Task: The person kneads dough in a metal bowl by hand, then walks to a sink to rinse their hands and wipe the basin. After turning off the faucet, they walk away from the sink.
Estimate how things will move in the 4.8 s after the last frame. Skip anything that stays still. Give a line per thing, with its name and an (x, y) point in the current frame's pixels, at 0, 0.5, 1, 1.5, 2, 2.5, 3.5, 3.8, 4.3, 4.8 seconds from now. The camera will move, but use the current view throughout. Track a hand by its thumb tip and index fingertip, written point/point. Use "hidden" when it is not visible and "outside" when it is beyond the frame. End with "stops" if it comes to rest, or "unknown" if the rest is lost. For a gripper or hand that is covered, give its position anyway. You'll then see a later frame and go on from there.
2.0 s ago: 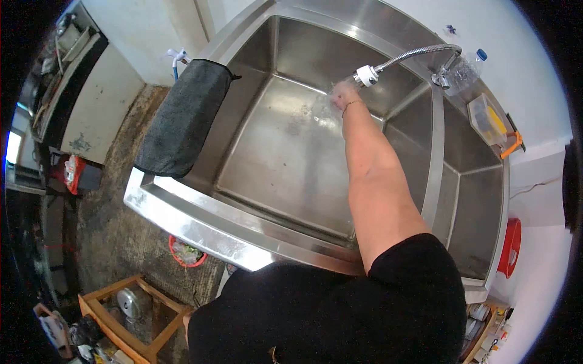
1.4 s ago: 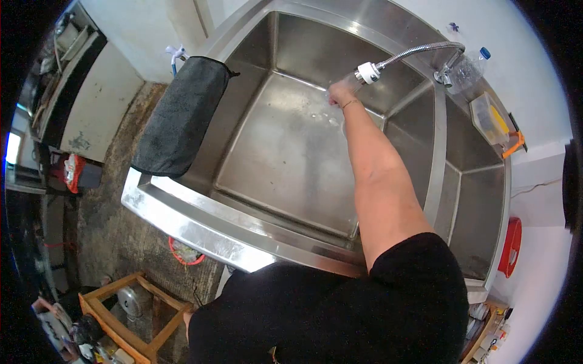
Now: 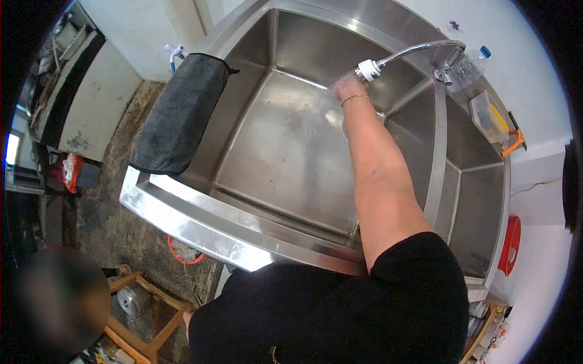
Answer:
dark-framed eyeglasses: (198, 298) (199, 300) (192, 314) (191, 310) (190, 311) (193, 309) (193, 306) (194, 308) (200, 310) (196, 302)
left hand: (199, 310)/(198, 312) (199, 312)/(198, 314) (189, 322)/(189, 324) (187, 320)/(184, 324) (188, 318)/(185, 321) (193, 319)/(187, 319) (190, 313)/(187, 318) (191, 313)/(189, 316) (197, 318)/(194, 321) (193, 308)/(194, 309)
right hand: (335, 71)/(334, 73) (332, 82)/(336, 82) (303, 130)/(302, 121) (310, 118)/(314, 107) (273, 116)/(271, 104) (324, 119)/(325, 118) (293, 139)/(289, 132) (309, 121)/(317, 110) (326, 94)/(325, 98) (299, 118)/(310, 122)

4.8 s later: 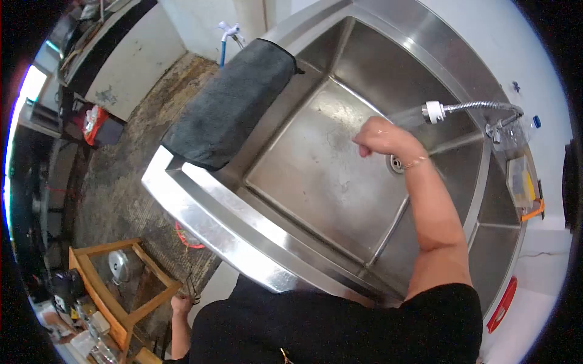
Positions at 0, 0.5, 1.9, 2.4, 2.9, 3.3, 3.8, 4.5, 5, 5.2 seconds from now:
dark-framed eyeglasses: (192, 290) (182, 270) (186, 262) (186, 263) (186, 264) (187, 265) stops
left hand: (188, 295)/(188, 297) (185, 281)/(180, 282) (188, 267)/(181, 269) (183, 266)/(181, 267) (187, 266)/(184, 267) (190, 262)/(187, 263) (188, 272)/(185, 274) stops
right hand: (358, 141)/(366, 148) (390, 201)/(384, 197) unknown

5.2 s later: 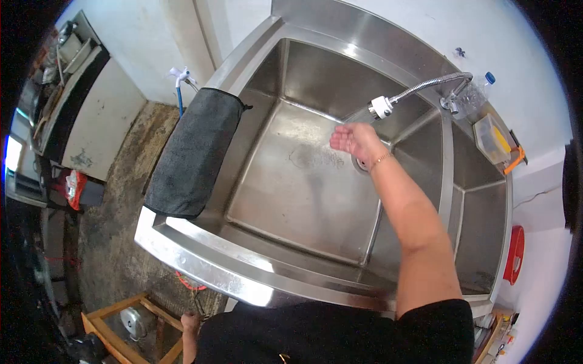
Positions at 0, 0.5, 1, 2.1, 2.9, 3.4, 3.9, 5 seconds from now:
right hand: (340, 124)/(333, 129) (341, 109)/(341, 108) (350, 111)/(344, 111) (324, 199)/(324, 196) unknown

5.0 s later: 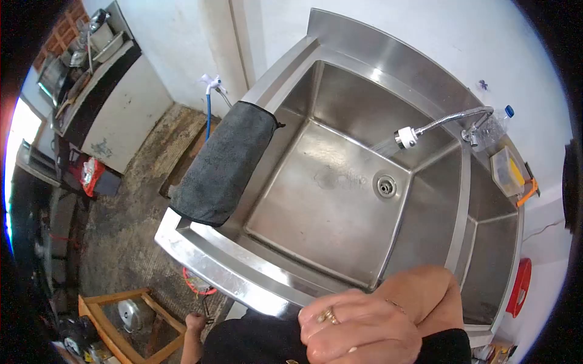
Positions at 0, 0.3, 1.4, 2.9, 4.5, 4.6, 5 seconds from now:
dark-framed eyeglasses: (206, 311) (204, 310) (199, 314) (205, 327) (221, 353) (222, 362) outside
chrome faucet handle: (469, 136) (469, 136) (469, 136) (467, 136) (470, 192) (470, 192) hidden
left hand: (204, 314)/(203, 318) (203, 315)/(203, 318) (197, 320)/(197, 323) (203, 333)/(206, 334) (228, 361)/(225, 363) outside outside
right hand: outside (325, 226)/(328, 224) (366, 184)/(365, 186) (473, 133)/(471, 133) (362, 190)/(352, 189) (353, 197)/(356, 182) (249, 219)/(246, 190)

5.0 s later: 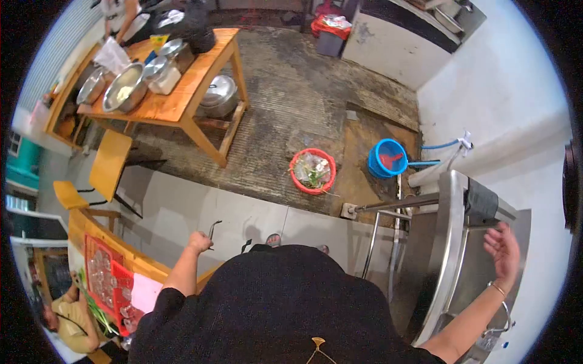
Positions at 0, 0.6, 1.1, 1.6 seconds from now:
dark-framed eyeglasses: (213, 233) (228, 257) (225, 283) (203, 261)
left hand: (212, 243)/(207, 241) (226, 266)/(222, 268) (226, 287)/(222, 290) (207, 274)/(203, 274)
right hand: (499, 239)/(499, 231) (510, 180)/(508, 152) (514, 176)/(526, 161) (346, 193)/(335, 185)

